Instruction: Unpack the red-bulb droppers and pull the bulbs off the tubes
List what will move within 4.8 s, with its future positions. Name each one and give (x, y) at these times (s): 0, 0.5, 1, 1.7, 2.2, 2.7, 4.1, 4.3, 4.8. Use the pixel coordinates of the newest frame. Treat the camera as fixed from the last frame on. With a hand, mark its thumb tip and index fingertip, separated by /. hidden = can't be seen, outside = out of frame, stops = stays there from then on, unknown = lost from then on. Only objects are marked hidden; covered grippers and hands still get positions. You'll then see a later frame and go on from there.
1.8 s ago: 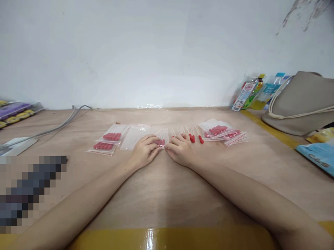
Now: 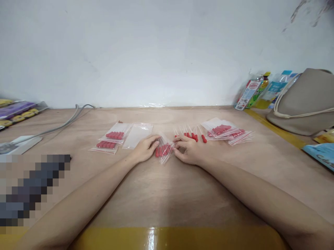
clear zip bag of droppers: (164, 149) (170, 149) (173, 159) (169, 156) (168, 155) (166, 150) (165, 152) (164, 152) (163, 154)
bunch of red-bulb droppers: hidden hidden hidden hidden (168, 150) (182, 138) (195, 133) stops
left hand: (159, 141)/(162, 137) (162, 147)/(166, 140) (168, 164)/(170, 150) (166, 163)/(166, 148) (165, 161)/(165, 147) (161, 157)/(161, 144) (162, 158)/(162, 146) (163, 157)/(162, 145) (162, 161)/(162, 146)
right hand: (175, 149)/(174, 152) (176, 155)/(177, 141) (178, 163)/(174, 154) (175, 162)/(173, 152) (173, 157)/(171, 154) (187, 137)/(185, 135) (177, 155)/(173, 154) (173, 161)/(167, 157) (171, 159)/(168, 159)

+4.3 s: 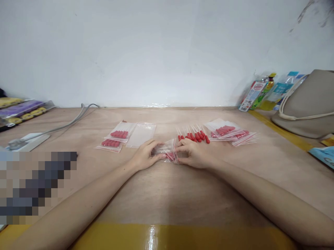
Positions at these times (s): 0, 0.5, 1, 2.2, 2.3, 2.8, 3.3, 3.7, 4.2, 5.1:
clear zip bag of droppers: (167, 151) (166, 153) (166, 154) (167, 157) (167, 157) (168, 157) (170, 158) (166, 155) (166, 150) (159, 155)
bunch of red-bulb droppers: hidden hidden hidden (168, 156) (168, 155) (177, 157) (193, 138) (190, 128) (185, 133) (185, 134)
left hand: (166, 156)/(165, 145) (165, 160)/(165, 145) (165, 164)/(170, 145) (165, 167)/(172, 147) (164, 167)/(172, 146) unknown
right hand: (176, 161)/(171, 157) (174, 159)/(171, 158) (175, 156)/(172, 153) (172, 161)/(174, 157) (174, 159)/(175, 158) (183, 161)/(181, 160) (199, 136)/(199, 133) (188, 128)/(189, 126) (181, 135)/(181, 140) (172, 165)/(171, 161)

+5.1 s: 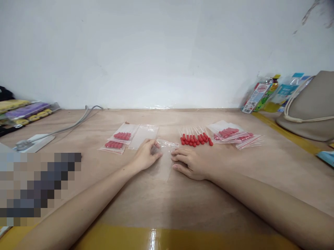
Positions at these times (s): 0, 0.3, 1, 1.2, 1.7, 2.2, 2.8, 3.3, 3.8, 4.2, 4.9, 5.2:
clear zip bag of droppers: (163, 157) (161, 159) (150, 139) (139, 132) stops
clear zip bag of droppers: (123, 134) (123, 134) (123, 134) (123, 134) (124, 134) (131, 121) (165, 142) (165, 141) (165, 141) (165, 141) (169, 152) (175, 159)
left hand: (161, 152)/(159, 148) (161, 152)/(160, 148) (150, 135)/(146, 129) (138, 131)/(132, 125) (128, 133)/(115, 129) (131, 120)/(127, 118) (168, 150)/(164, 141) (169, 151)/(170, 152) (170, 152)/(168, 152) (170, 149)/(170, 151) (163, 144)/(166, 142) (168, 158)/(172, 147)
right hand: (175, 167)/(174, 163) (176, 162)/(176, 159) (178, 159)/(177, 155) (178, 159)/(177, 156) (152, 176)/(147, 154) (141, 159)/(141, 141) (175, 153)/(173, 155) (178, 150)/(175, 152) (175, 150)/(172, 152) (173, 149)/(173, 152) (179, 160)/(179, 162) (186, 153)/(185, 155)

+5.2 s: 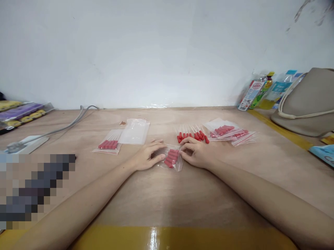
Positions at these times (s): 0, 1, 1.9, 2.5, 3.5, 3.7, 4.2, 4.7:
pair of red-bulb droppers: hidden hidden (173, 152) (193, 129) (173, 138) stops
red-bulb dropper: hidden hidden hidden hidden hidden hidden (172, 155) (181, 146)
right hand: (182, 151)/(182, 154) (176, 162)/(176, 152) (174, 151)/(176, 150) (198, 120)/(201, 118) (172, 139)/(173, 140) (184, 137)/(183, 138) (176, 161)/(174, 156) (185, 147)/(183, 144)

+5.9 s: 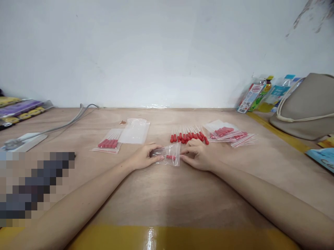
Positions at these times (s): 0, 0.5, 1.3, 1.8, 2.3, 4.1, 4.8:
clear zip bag of droppers: (168, 154) (168, 154) (173, 159) (170, 159) (167, 159) (132, 133) (132, 133)
clear zip bag of droppers: (109, 141) (109, 141) (109, 141) (109, 141) (109, 141) hidden (161, 145)
red-bulb dropper: (169, 157) (169, 156) (196, 123) (178, 134) (180, 134) hidden hidden
left hand: (164, 158)/(165, 150) (164, 158)/(166, 148) (165, 166)/(169, 147) unknown
right hand: (182, 154)/(181, 155) (175, 159)/(174, 156) (198, 122)/(199, 121) (174, 134)/(178, 135) (176, 168)/(172, 159) (179, 163)/(176, 159) (173, 155)/(171, 154)

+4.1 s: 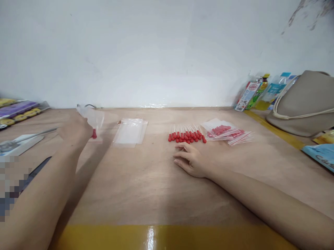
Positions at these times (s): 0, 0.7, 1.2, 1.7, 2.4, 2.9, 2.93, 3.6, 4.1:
clear zip bag of droppers: hidden (158, 144) (158, 143) (158, 143) (161, 145) (166, 157) stops
right hand: (177, 162)/(174, 158) (171, 154)/(169, 154) (170, 153)/(170, 151) (170, 149)/(168, 151) (167, 153)/(166, 156) (178, 149)/(177, 150) (177, 149)/(176, 150) (171, 159)/(169, 150) (168, 161)/(169, 150)

